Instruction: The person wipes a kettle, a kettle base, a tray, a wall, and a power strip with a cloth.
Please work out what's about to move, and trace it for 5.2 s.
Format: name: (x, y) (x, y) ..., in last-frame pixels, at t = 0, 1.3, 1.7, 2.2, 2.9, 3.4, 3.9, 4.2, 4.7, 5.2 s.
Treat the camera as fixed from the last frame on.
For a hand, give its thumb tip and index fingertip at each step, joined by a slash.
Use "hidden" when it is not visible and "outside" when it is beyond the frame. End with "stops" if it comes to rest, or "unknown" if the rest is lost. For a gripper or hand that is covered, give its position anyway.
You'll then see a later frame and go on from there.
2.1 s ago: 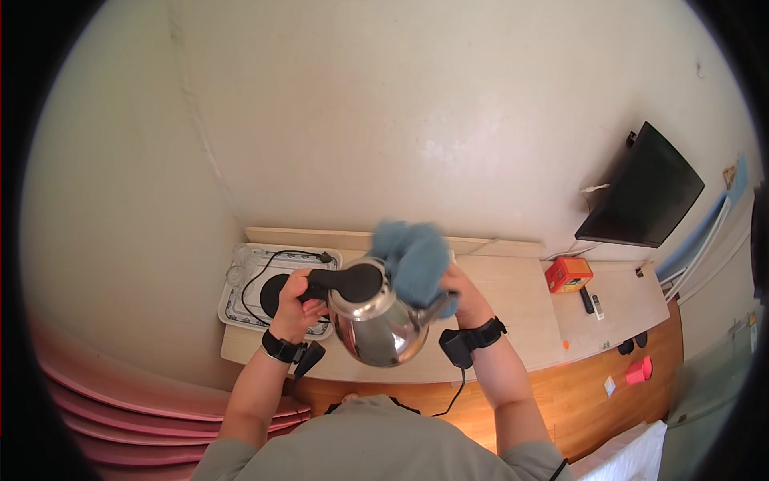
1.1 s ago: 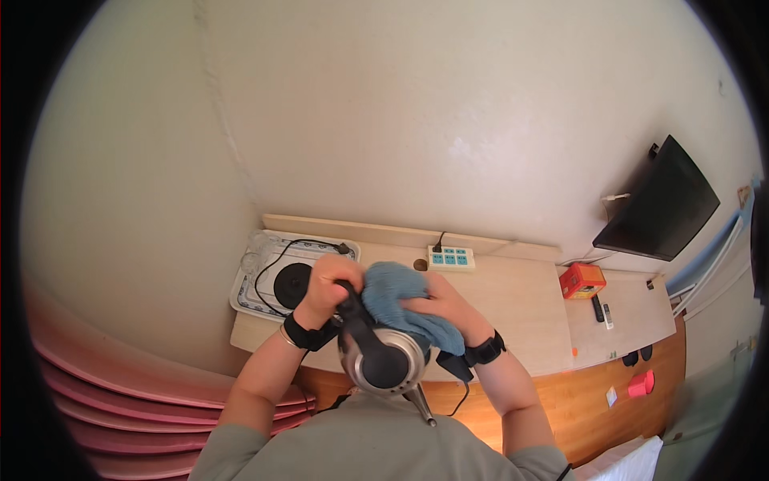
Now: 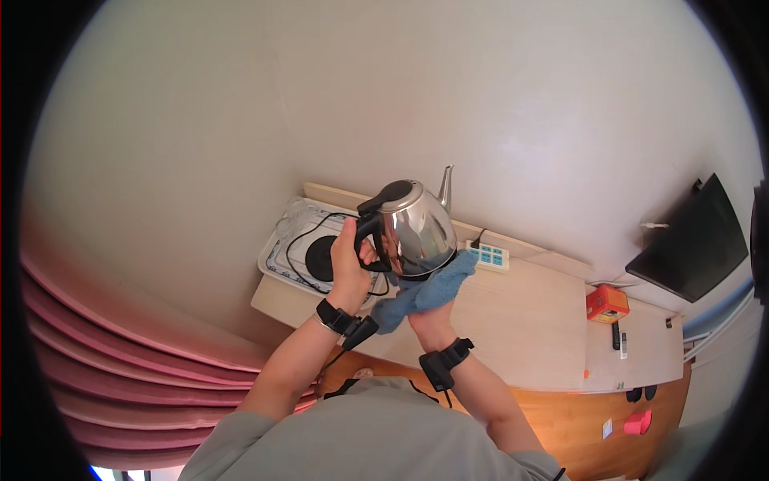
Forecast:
steel kettle with black handle: (411, 231) (327, 246) (305, 265) stops
blue cloth: (427, 291) (475, 335) (412, 325) (430, 273) (416, 258) (316, 223) (348, 233) (339, 219) (265, 154) (274, 178)
white tray with blue pattern: (315, 248) (315, 248) (315, 248) (332, 230) (320, 273) (306, 276) (312, 271) (312, 274) (302, 279) (294, 263)
left hand: (341, 217)/(356, 239) (298, 254)/(301, 258) (339, 292)/(325, 272) (351, 319)/(350, 308) (342, 376)/(345, 369) (347, 382)/(348, 373) (345, 377)/(344, 370) (346, 379)/(346, 370) (310, 368)/(305, 365) (305, 352)/(299, 355)
right hand: (450, 264)/(430, 251) (500, 314)/(482, 312) (411, 350)/(411, 320) (411, 281)/(411, 261) (404, 265)/(396, 250) (306, 234)/(298, 221) (348, 232)/(336, 219) (337, 206)/(331, 192) (259, 159)/(270, 138) (273, 158)/(283, 153)

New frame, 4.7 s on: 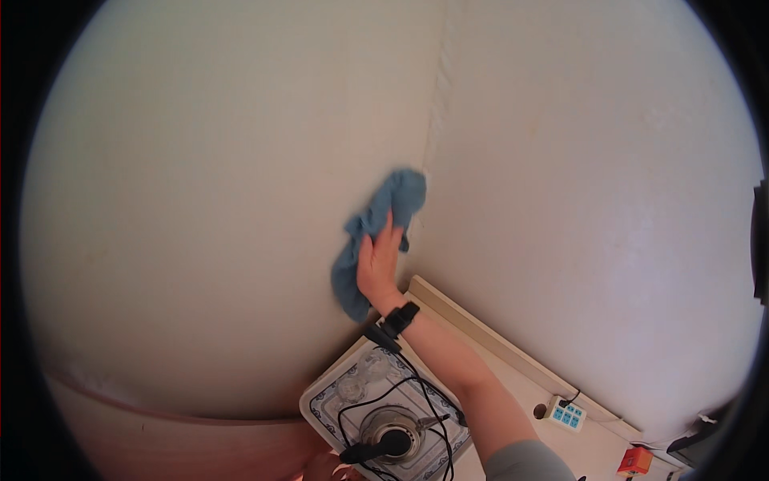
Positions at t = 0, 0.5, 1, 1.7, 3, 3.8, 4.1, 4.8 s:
blue cloth: (376, 234) (378, 260) (193, 243) outside (489, 122) hidden (601, 149) (431, 154)
white tray with blue pattern: (382, 415) (381, 406) (386, 396) (374, 373) (379, 320) (374, 329) (377, 336) (371, 337)
left hand: (351, 469)/(345, 462) (352, 461)/(344, 458) (353, 451)/(346, 444) (340, 450)/(328, 436) (307, 400)/(297, 381) (307, 409)/(296, 387) (317, 419)/(292, 392) (322, 423)/(296, 395)
right hand: (366, 239)/(389, 211) (384, 236)/(398, 225) (184, 304)/(151, 288) outside (488, 137)/(472, 123) unknown

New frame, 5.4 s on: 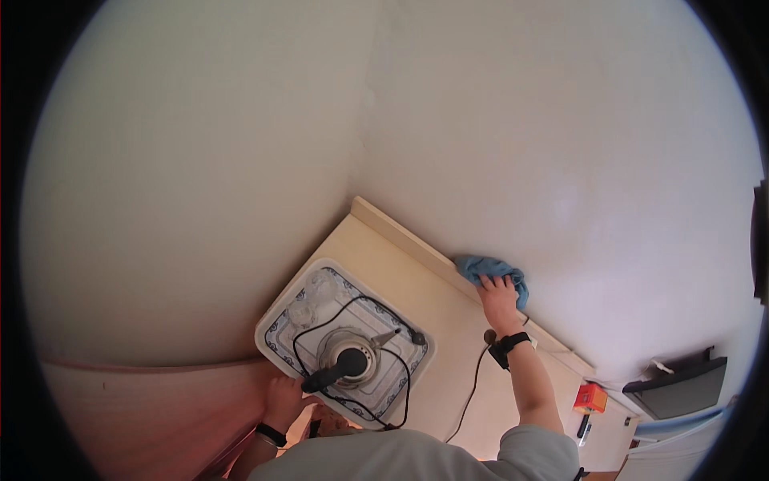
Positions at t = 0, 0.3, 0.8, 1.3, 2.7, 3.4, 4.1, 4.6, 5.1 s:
blue cloth: (494, 275) (463, 321) (411, 271) (378, 259) (388, 251) (457, 339) (454, 406) (460, 405) (446, 348)
white tray with blue pattern: (345, 344) (343, 341) (345, 351) (344, 344) (343, 348) (342, 347) (351, 335) (345, 325) (340, 333)
left hand: (323, 404)/(301, 389) (322, 398)/(301, 384) (325, 410)/(309, 401) (314, 385)/(317, 378) (292, 395)/(297, 388) (301, 390)/(294, 378) (317, 366)/(315, 350) (316, 358)/(310, 344) (309, 369)/(310, 380)
right hand: (485, 296)/(478, 285) (463, 344)/(454, 327) (403, 277)/(392, 260) (373, 273)/(348, 252) (362, 252)/(357, 230) (460, 373)/(438, 368) (443, 429)/(424, 425) (439, 407)/(442, 392) (433, 351)/(438, 327)

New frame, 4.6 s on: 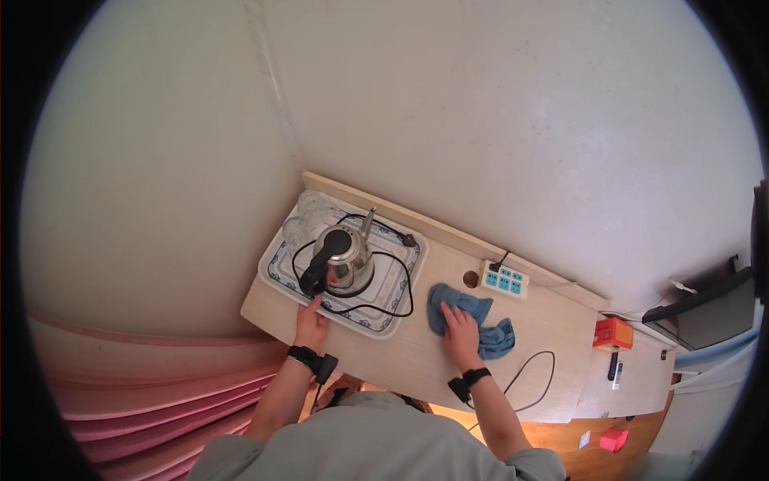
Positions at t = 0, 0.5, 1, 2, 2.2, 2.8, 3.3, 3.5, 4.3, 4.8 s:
blue cloth: (467, 319) (435, 256) (421, 307) (373, 331) (278, 306) (277, 298) (381, 347) (430, 346) (560, 381) (478, 292)
white power strip with blue sockets: (505, 280) (505, 280) (505, 280) (505, 280) (505, 280) (505, 280) (505, 280) (505, 280) (486, 278) (526, 260)
left hand: (318, 295)/(313, 286) (312, 303)/(314, 316) (314, 303)/(319, 313) (287, 310)/(288, 313) (262, 318)/(262, 319) (275, 339)/(272, 338) (303, 318)/(302, 316) (386, 308)/(381, 293) (492, 274)/(490, 259) (538, 233)/(534, 225)
right hand: (449, 329)/(445, 304) (424, 262)/(422, 236) (405, 313)/(395, 295) (386, 343)/(368, 312) (278, 318)/(270, 281) (266, 293)/(254, 280) (394, 363)/(378, 329) (409, 365)/(403, 340) (555, 372)/(568, 362) (443, 280)/(446, 258)

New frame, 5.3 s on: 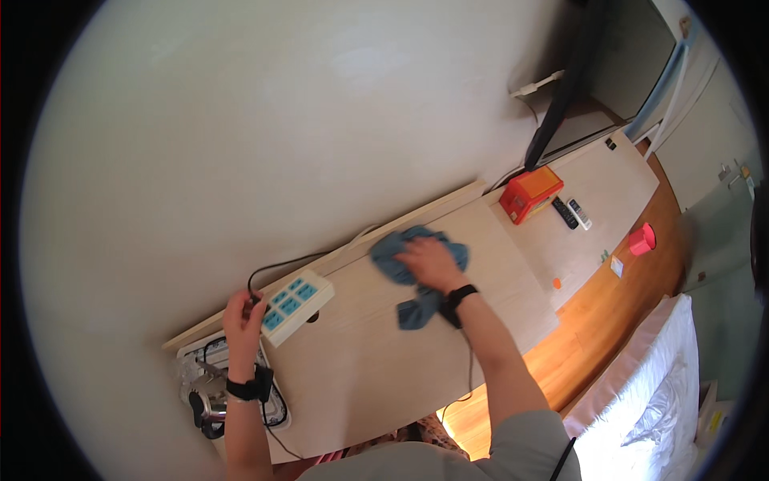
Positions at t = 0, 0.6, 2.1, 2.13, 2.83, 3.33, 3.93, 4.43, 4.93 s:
blue cloth: (418, 265) (493, 241) (476, 383) (491, 369) (398, 382) (483, 254) (327, 338) (414, 316) (330, 352)
white power strip with blue sockets: (292, 304) (322, 324) (323, 321) (323, 321) (323, 321) (323, 321) (338, 341) (349, 334) (348, 336)
left hand: (260, 304)/(256, 296) (304, 342)/(296, 333) (315, 445)/(304, 431) (321, 443)/(308, 428) (355, 437)/(324, 405) (360, 431)/(329, 400) (342, 355)/(314, 334) (348, 361)/(322, 336) (355, 359)/(318, 333)
right hand: (411, 264)/(400, 256) (491, 223)/(496, 213) (479, 378)/(466, 362) (488, 372)/(479, 352) (383, 395)/(367, 382) (469, 250)/(471, 231) (369, 321)/(348, 310) (435, 310)/(429, 293) (351, 317)/(346, 315)

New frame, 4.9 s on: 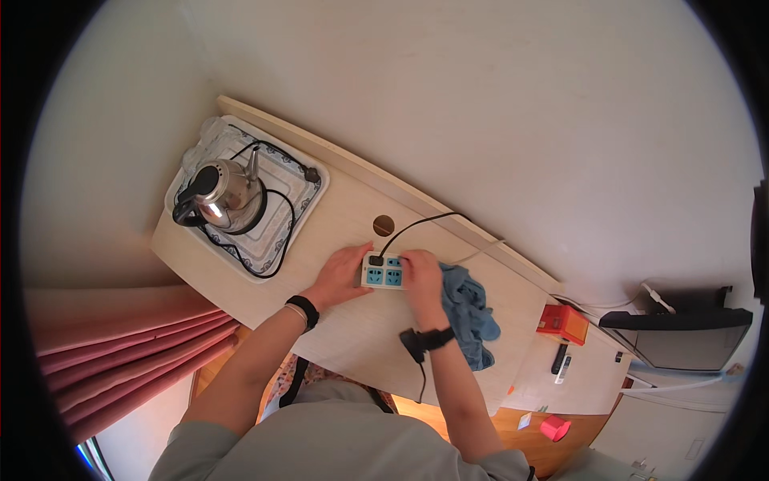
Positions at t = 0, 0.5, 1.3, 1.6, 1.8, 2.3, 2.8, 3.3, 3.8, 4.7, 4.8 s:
right hand: (408, 262)/(407, 257) (405, 251)/(405, 252) (409, 253)/(408, 254) (427, 257)/(426, 258) (412, 257)/(410, 255) (410, 257)/(408, 258) (435, 261)/(434, 261) (422, 259)/(423, 259) (420, 260)/(422, 259) (432, 281)/(429, 279) (430, 285)/(427, 284)

